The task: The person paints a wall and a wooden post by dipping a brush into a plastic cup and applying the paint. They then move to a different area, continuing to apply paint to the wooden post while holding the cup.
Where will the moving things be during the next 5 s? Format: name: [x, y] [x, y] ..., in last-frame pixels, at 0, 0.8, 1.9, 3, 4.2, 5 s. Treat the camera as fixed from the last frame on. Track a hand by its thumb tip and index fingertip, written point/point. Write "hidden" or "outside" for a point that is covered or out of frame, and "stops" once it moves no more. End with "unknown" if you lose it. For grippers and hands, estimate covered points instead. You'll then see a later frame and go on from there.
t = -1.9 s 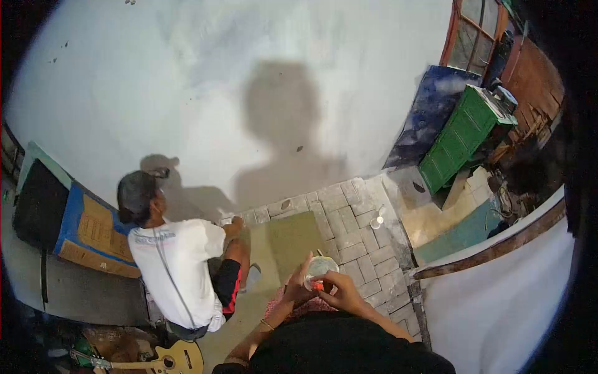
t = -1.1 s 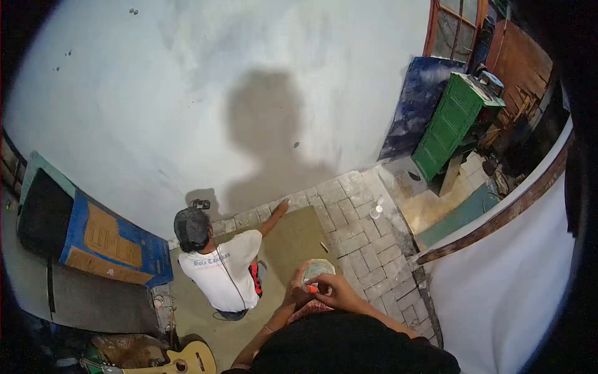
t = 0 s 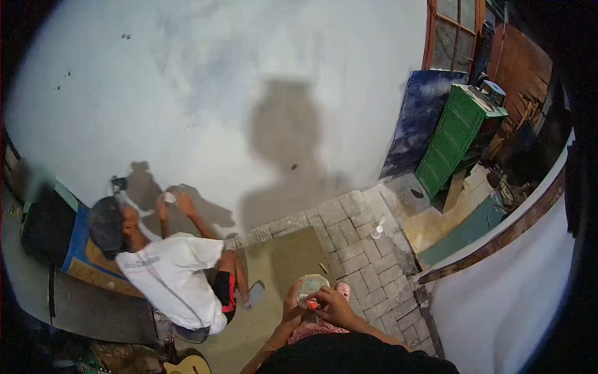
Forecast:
clear plastic cup: [312, 290] [369, 230] [332, 184] [334, 210] [341, 310] [345, 347]
paintbrush with red-tipped handle: [311, 301] [373, 232] [338, 181] [345, 192] [365, 304] [365, 352]
left hand: [318, 303]/[303, 278] [378, 241]/[361, 222] [344, 198]/[312, 171] [345, 224]/[314, 192] [353, 320]/[316, 293] [357, 355]/[320, 333]
right hand: [311, 309]/[309, 298] [377, 240]/[373, 228] [344, 186]/[339, 176] [350, 193]/[348, 192] [371, 296]/[375, 280] [360, 354]/[365, 347]

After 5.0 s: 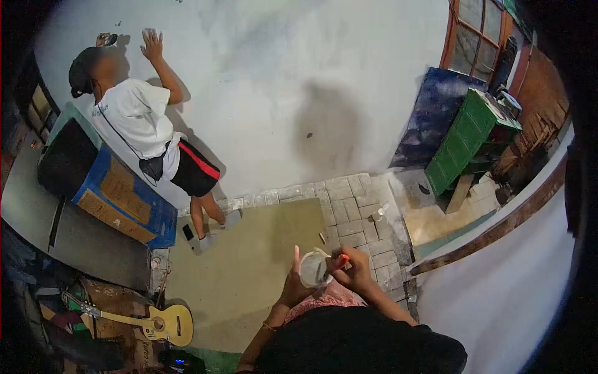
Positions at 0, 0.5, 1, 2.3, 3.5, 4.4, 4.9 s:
clear plastic cup: [316, 269] [312, 269] [308, 269] [303, 273] [290, 264] [273, 200] [262, 192]
paintbrush with red-tipped handle: [332, 266] [329, 267] [326, 268] [319, 275] [309, 262] [330, 191] [300, 197]
left hand: [327, 285]/[295, 246] [325, 282]/[295, 246] [323, 282]/[289, 248] [317, 284]/[278, 254] [304, 275]/[267, 242] [287, 214]/[247, 182] [279, 204]/[229, 180]
right hand: [327, 267]/[333, 258] [323, 259]/[334, 259] [317, 262]/[329, 260] [313, 271]/[323, 269] [306, 256]/[310, 252] [346, 190]/[348, 181] [315, 222]/[307, 208]

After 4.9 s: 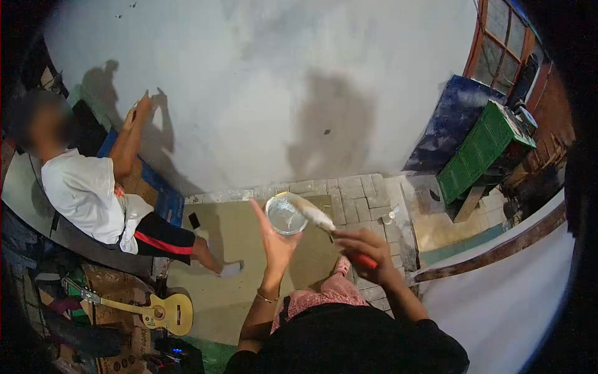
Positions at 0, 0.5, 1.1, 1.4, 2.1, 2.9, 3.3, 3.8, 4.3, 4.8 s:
clear plastic cup: [286, 215] [271, 211] [269, 219] [268, 229] [274, 226] [280, 230] [282, 233] [289, 234] [289, 230] [296, 226]
paintbrush with red-tipped handle: [331, 229] [332, 230] [322, 239] [336, 227] [327, 210] [321, 212] [325, 214] [326, 218] [331, 222] [347, 210]
left hand: [303, 229]/[250, 201] [285, 222]/[227, 206] [286, 227]/[229, 212] [285, 238]/[232, 221] [291, 237]/[242, 212] [301, 239]/[252, 209] [298, 235]/[259, 212] [307, 248]/[264, 210] [301, 244]/[263, 208] [313, 242]/[273, 201]
right hand: [345, 255]/[339, 243] [348, 253]/[339, 242] [341, 257]/[336, 246] [348, 238]/[346, 231] [349, 212]/[348, 207] [345, 212]/[349, 205] [346, 213]/[348, 208] [343, 218]/[345, 215] [345, 219]/[350, 218] [362, 207]/[365, 208]

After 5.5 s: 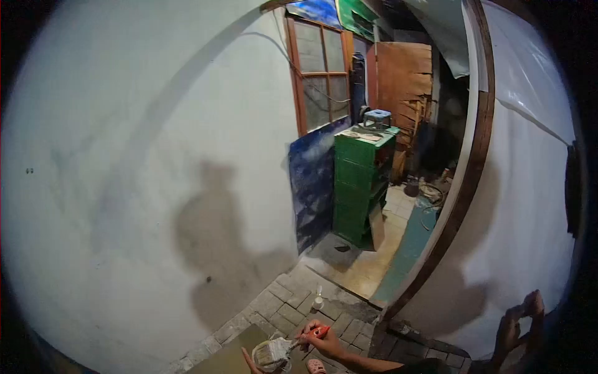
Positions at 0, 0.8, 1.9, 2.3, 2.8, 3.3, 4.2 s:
clear plastic cup: [269, 358] [244, 320] [189, 324] [193, 331] [198, 333] [200, 331] [230, 301]
paintbrush with red-tipped handle: [292, 344] [267, 305] [214, 317] [222, 323] [225, 323] [225, 321] [224, 312]
left hand: [286, 361]/[244, 347] [262, 327]/[222, 311] [203, 335]/[174, 310] [208, 341]/[174, 318] [213, 343]/[178, 321] [212, 343]/[181, 319] [230, 314]/[229, 280]
right hand: [304, 336]/[305, 332] [276, 295]/[281, 294] [225, 314]/[229, 313] [233, 319]/[237, 316] [236, 320]/[240, 317] [237, 319]/[242, 317] [227, 320]/[231, 324]

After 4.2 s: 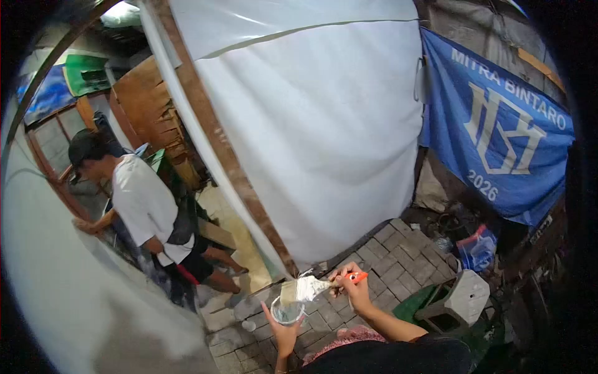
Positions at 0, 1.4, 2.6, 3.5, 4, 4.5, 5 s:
clear plastic cup: [287, 310] [259, 254] [212, 226] [223, 206] [218, 207] [214, 221] [206, 238]
paintbrush with red-tipped handle: [323, 285] [229, 170] [219, 184] [224, 198] [228, 188] [188, 127] [209, 184]
left hand: [304, 316]/[260, 302] [272, 255]/[239, 252] [223, 230]/[195, 221] [233, 215]/[196, 204] [228, 217]/[191, 202] [225, 229]/[186, 221] [218, 244]/[183, 236]
right hand: [338, 277]/[343, 275] [228, 186]/[231, 178] [222, 190]/[222, 187] [226, 206]/[228, 195] [234, 191]/[239, 184] [189, 135]/[195, 132] [211, 193]/[214, 193]

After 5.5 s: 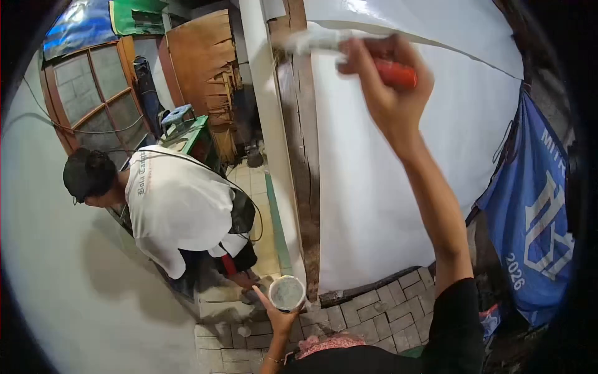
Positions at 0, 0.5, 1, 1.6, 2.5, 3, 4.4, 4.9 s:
clear plastic cup: [287, 294] [270, 285] [248, 270] [227, 265] [259, 248] [266, 252] [250, 217] [239, 234]
paintbrush with red-tipped handle: [338, 49] [304, 217] [254, 64] [230, 105] [271, 248] [274, 252] [262, 144] [278, 212]
left hand: [307, 302]/[253, 285] [286, 294]/[238, 276] [262, 280]/[222, 261] [242, 271]/[204, 256] [267, 259]/[224, 230] [281, 268]/[230, 234] [262, 231]/[222, 202] [251, 245]/[211, 223]
right hand: [351, 44]/[357, 53] [314, 226]/[316, 232] [263, 66]/[269, 70] [239, 113]/[240, 118] [278, 257]/[283, 244] [277, 259]/[279, 248] [266, 159]/[270, 159] [279, 218]/[280, 217]

